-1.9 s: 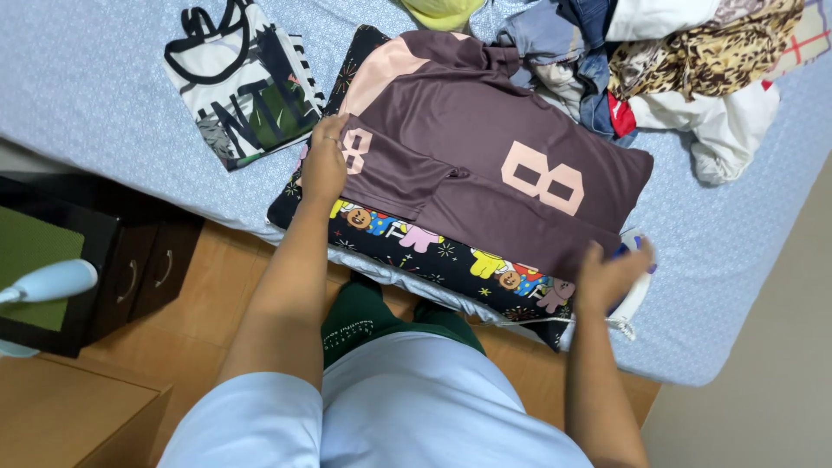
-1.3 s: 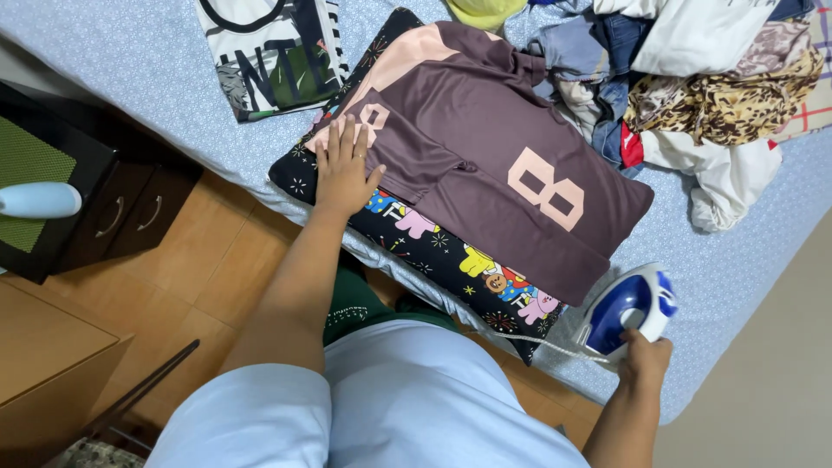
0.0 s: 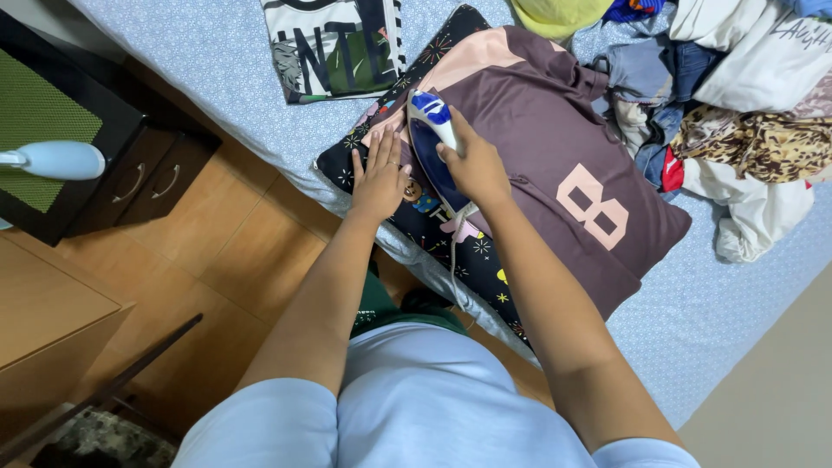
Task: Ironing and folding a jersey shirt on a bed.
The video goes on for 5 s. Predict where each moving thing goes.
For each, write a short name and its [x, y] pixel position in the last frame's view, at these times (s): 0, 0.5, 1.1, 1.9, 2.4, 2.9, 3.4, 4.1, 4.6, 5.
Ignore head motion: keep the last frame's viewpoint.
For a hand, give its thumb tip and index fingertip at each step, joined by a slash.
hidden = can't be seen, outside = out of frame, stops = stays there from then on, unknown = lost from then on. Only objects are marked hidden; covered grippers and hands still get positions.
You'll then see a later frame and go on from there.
mauve jersey with pink number 8: [533, 159] [533, 159] [533, 159] [533, 159] [533, 159] [549, 194] [543, 210] [548, 210] [564, 210] [580, 210]
blue and white iron: [442, 153] [450, 184] [523, 214] [601, 332] [621, 337] stops
left hand: [407, 170]/[395, 133] [397, 163]/[396, 131] [389, 165]/[390, 132] [491, 273]/[538, 242] [509, 251]/[539, 238] [499, 265]/[528, 252] [492, 274]/[530, 249] [416, 157]/[398, 126] [432, 154]/[410, 115] [510, 175]/[519, 132]
right hand: [439, 148]/[453, 105] [444, 192]/[446, 146] [513, 221]/[539, 185] [599, 341]/[625, 335] [570, 307]/[587, 279] [580, 325]/[584, 305] [550, 350]/[560, 324] [479, 235]/[481, 198] [493, 245]/[513, 208] [566, 282]/[594, 275]

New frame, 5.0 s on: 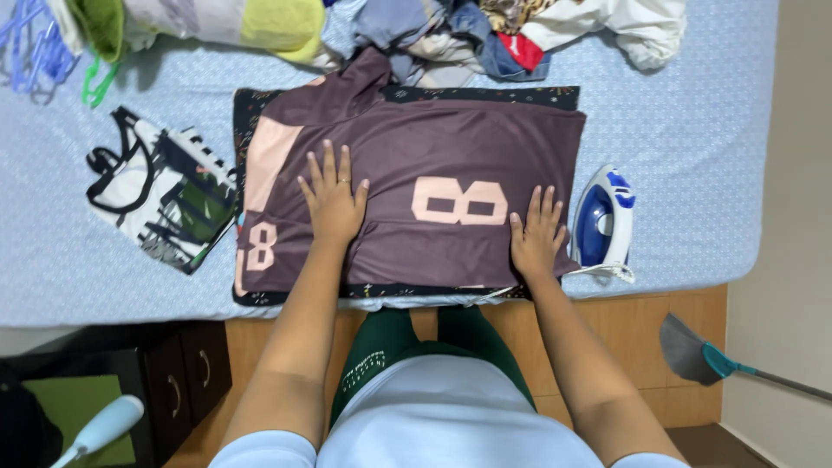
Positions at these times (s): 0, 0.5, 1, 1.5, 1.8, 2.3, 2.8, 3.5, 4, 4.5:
mauve jersey with pink number 8: [410, 185] [410, 185] [410, 185] [432, 192] [440, 207] [431, 235] [437, 237] [442, 239] [409, 230] [397, 230]
left hand: [365, 181]/[339, 144] [326, 136]/[300, 106] [412, 126]/[420, 85] [424, 118]/[417, 101] [396, 117]/[390, 104] [379, 233]/[380, 225] [426, 233]/[423, 223] [476, 176]/[467, 173] [485, 178]/[474, 173] [466, 172]/[454, 160]
right hand: [510, 218]/[535, 189] [523, 199]/[548, 172] [484, 150]/[488, 113] [513, 152]/[522, 109] [562, 134]/[556, 125] [578, 230]/[571, 224] [570, 224]/[579, 210] [578, 175]/[590, 170] [572, 162]/[577, 176] [597, 168]/[602, 173]

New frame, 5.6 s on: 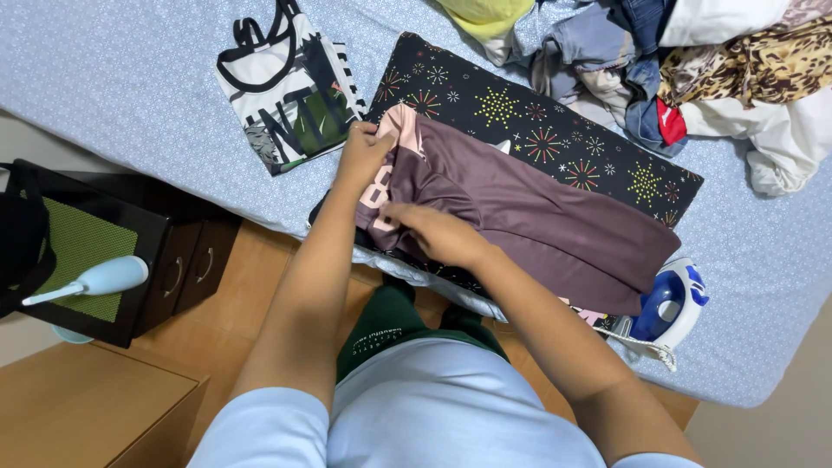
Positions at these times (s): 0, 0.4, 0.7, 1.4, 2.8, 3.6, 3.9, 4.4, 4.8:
mauve jersey with pink number 8: [507, 218] [514, 215] [523, 221] [518, 210] [513, 214] [528, 214] [523, 222] [537, 232] [534, 229]
left hand: [394, 133]/[376, 131] [406, 134]/[398, 97] [408, 130]/[395, 104] [405, 113]/[392, 107] [398, 200]/[383, 187] [408, 124]/[384, 98] [401, 117]/[393, 118] [390, 137]/[385, 121] [396, 142]/[391, 125]
right hand: [417, 232]/[384, 211] [400, 190]/[412, 141] [414, 188]/[403, 171] [414, 198]/[401, 183] [441, 252]/[430, 237] [535, 240]/[531, 223] [534, 253]/[529, 240] [442, 128]/[437, 115] [407, 126]/[412, 131]

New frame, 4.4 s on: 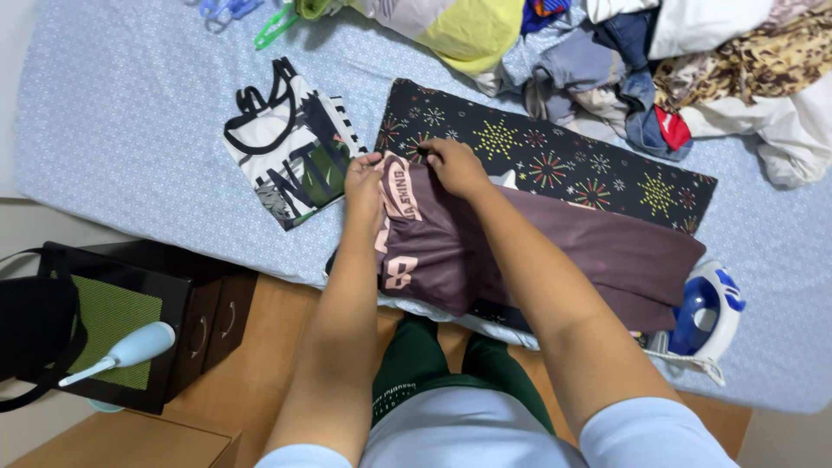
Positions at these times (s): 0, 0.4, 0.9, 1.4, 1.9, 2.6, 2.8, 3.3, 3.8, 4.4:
mauve jersey with pink number 8: [533, 247] [529, 244] [529, 240] [534, 247] [535, 250] [542, 259] [538, 270] [550, 280] [550, 280] [515, 255]
blue and white iron: [707, 315] [707, 315] [707, 315] [707, 315] [707, 315] [707, 315] [707, 315] [707, 315] [666, 317] [669, 259]
left hand: [381, 169]/[376, 154] [388, 173]/[382, 158] [393, 172]/[373, 149] [383, 144]/[373, 164] [383, 150]/[376, 169] [386, 185]/[373, 195] [398, 192]/[383, 189] [541, 247]/[539, 206] [499, 228]/[484, 188] [409, 199]/[391, 186]
right hand: [430, 156]/[424, 144] [397, 157]/[402, 161] [442, 174]/[457, 168] [447, 168]/[456, 170] [453, 163]/[466, 174] [470, 168]/[478, 165] [559, 211]/[572, 201] [628, 264]/[660, 247] [663, 313]/[703, 324] [660, 267]/[678, 256]

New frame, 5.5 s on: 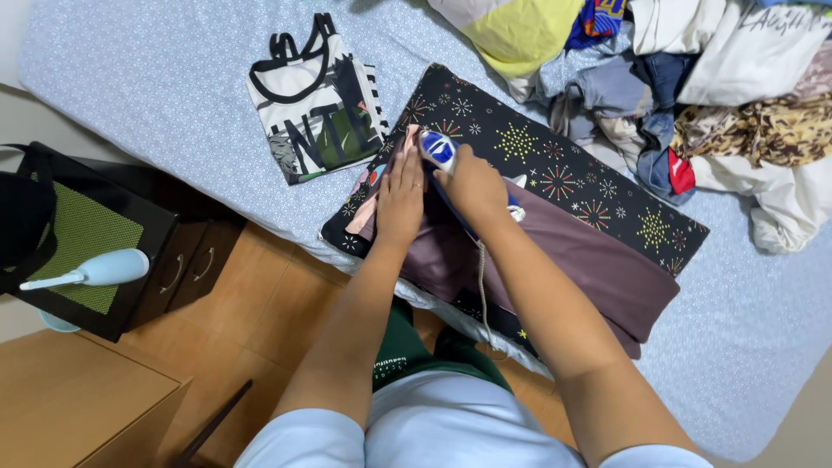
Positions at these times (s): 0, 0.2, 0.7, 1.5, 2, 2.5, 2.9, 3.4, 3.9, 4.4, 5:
blue and white iron: [462, 182] [494, 202] [525, 225] [607, 261] [638, 284] [655, 305] [658, 316] [635, 293] [646, 315] [657, 330] [629, 289]
left hand: [412, 184]/[412, 153] [414, 186]/[417, 157] [449, 184]/[447, 151] [550, 248]/[565, 209] [545, 254]/[550, 209] [551, 256]/[552, 211] [566, 270]/[577, 224] [558, 274]/[573, 224] stops
right hand: [437, 175]/[462, 162] [469, 197]/[497, 184] [504, 230]/[531, 224] [590, 253]/[610, 261] [629, 273]/[643, 286] [661, 295]/[661, 309] [651, 313]/[661, 323] [625, 285]/[632, 298] [652, 307]/[649, 321] [668, 321]/[665, 335] [607, 281]/[624, 290]

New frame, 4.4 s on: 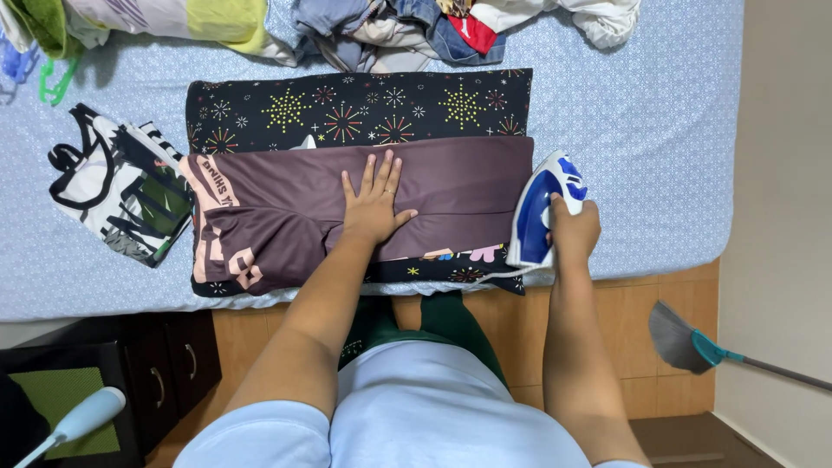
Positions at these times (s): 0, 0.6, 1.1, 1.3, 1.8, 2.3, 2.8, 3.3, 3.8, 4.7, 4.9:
blue and white iron: [546, 211] [463, 194] [513, 197] [522, 190] [431, 189] [288, 177] [263, 179] [242, 165] [339, 181] [546, 170] [564, 178]
left hand: [416, 215]/[397, 159] [415, 214]/[396, 156] [414, 214]/[396, 155] [414, 212]/[396, 154] [363, 193]/[307, 139] [292, 198]/[238, 178] [294, 204]/[231, 189] [292, 203]/[226, 189] [297, 181]/[256, 154] [366, 178]/[322, 132] [360, 178]/[321, 134]
right hand: [554, 194]/[566, 209] [453, 195]/[480, 193] [520, 182]/[534, 195] [531, 174]/[546, 185] [421, 199]/[454, 183] [273, 185]/[287, 156] [256, 186]/[260, 157] [229, 172]/[224, 137] [326, 182]/[337, 146] [558, 153]/[569, 163] [573, 157]/[582, 166]

